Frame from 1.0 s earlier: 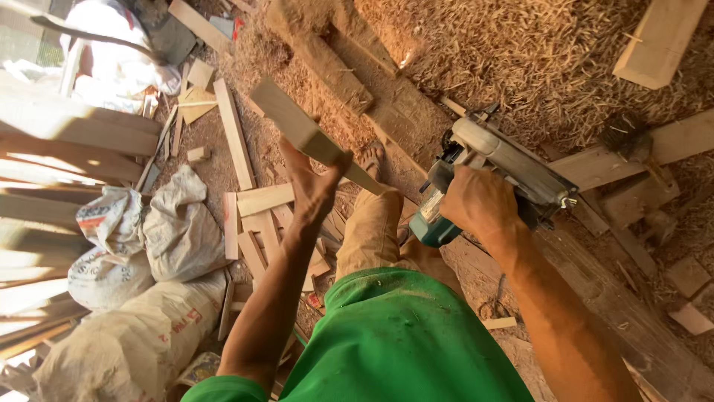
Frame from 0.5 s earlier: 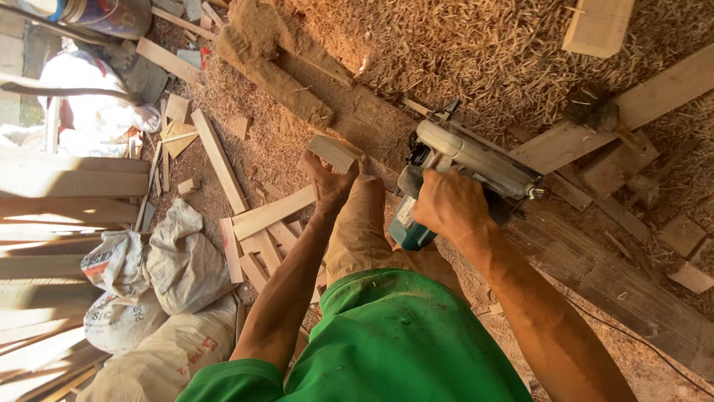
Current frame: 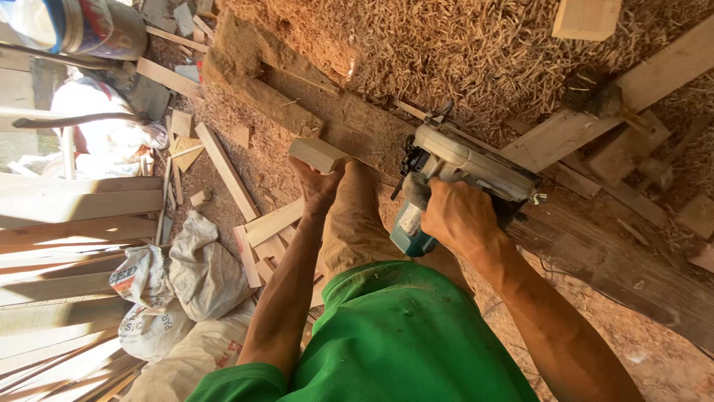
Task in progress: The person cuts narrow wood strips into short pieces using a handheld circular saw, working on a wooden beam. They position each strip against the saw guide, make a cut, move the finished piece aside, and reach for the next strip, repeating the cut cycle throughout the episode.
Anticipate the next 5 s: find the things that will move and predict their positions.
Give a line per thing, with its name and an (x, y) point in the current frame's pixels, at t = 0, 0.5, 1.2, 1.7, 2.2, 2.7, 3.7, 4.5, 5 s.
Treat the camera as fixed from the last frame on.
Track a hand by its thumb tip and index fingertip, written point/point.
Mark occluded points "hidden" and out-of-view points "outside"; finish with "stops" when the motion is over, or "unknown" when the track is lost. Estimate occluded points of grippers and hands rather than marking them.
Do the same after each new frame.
handheld circular saw: (460, 179) (453, 195) (360, 225) (352, 227) (344, 227) (333, 227) (323, 224) (316, 222) (313, 221)
left hand: (347, 156)/(309, 141) (326, 183)/(298, 160) (299, 192)/(299, 196) (290, 196)/(288, 202) (281, 196)/(286, 198) (271, 197)/(277, 201) (263, 196)/(268, 201) (257, 197)/(262, 201) (256, 194)/(261, 198)
right hand: (433, 204)/(440, 196) (432, 233)/(439, 218) (342, 289)/(345, 253) (336, 294)/(335, 257) (322, 305)/(326, 273) (315, 307)/(317, 277) (308, 293)/(301, 266) (300, 292)/(294, 265) (295, 291)/(289, 265)

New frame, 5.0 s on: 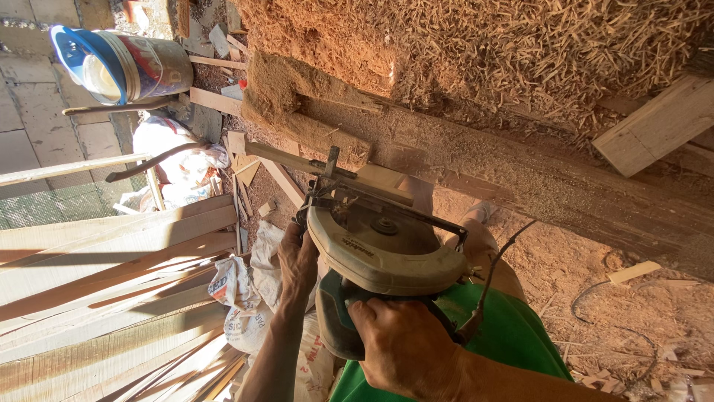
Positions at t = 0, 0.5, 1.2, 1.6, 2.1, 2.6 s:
handheld circular saw: (377, 252) (373, 253) (369, 250) (364, 248) (358, 238) (352, 234)
left hand: (313, 226)/(319, 225) (308, 224)/(313, 225) (305, 223)/(310, 227) (301, 220)/(308, 218) (296, 212)/(302, 213) (292, 211)/(296, 215)
right hand: (371, 346)/(360, 317) (364, 348)/(355, 318) (360, 341)/(351, 317) (350, 347)/(347, 318) (339, 336)/(343, 309) (330, 329)/(336, 304)

